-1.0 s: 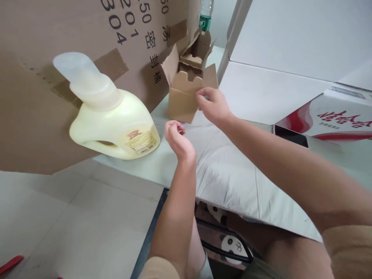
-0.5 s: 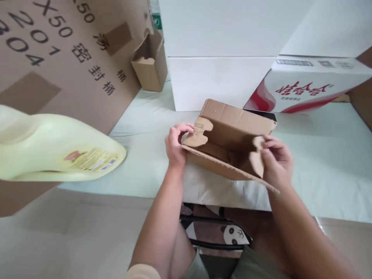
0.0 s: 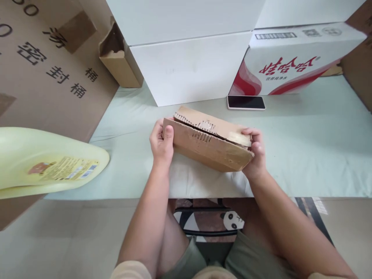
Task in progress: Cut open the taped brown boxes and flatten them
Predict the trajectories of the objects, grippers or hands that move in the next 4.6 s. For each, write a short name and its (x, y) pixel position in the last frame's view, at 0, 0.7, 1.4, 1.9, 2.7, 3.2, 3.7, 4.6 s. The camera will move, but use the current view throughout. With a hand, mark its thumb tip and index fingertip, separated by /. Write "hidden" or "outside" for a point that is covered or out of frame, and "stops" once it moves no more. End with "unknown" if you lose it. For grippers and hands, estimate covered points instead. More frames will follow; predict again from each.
small taped brown cardboard box: (209, 142) (210, 140) (209, 138) (208, 138) (207, 138) (190, 120) (205, 109) (198, 143)
left hand: (168, 125)/(174, 122) (176, 126)/(178, 116) (174, 123)/(174, 112) (174, 123)/(177, 116) (170, 126)/(176, 121) (145, 124)/(147, 120) (177, 127)/(188, 135) (183, 141)/(172, 115)
right hand: (250, 141)/(244, 135) (253, 145)/(242, 129) (244, 142)/(241, 134) (237, 145)/(240, 135) (236, 145)/(239, 133) (229, 139)/(212, 141) (236, 151)/(230, 131) (224, 157)/(224, 160)

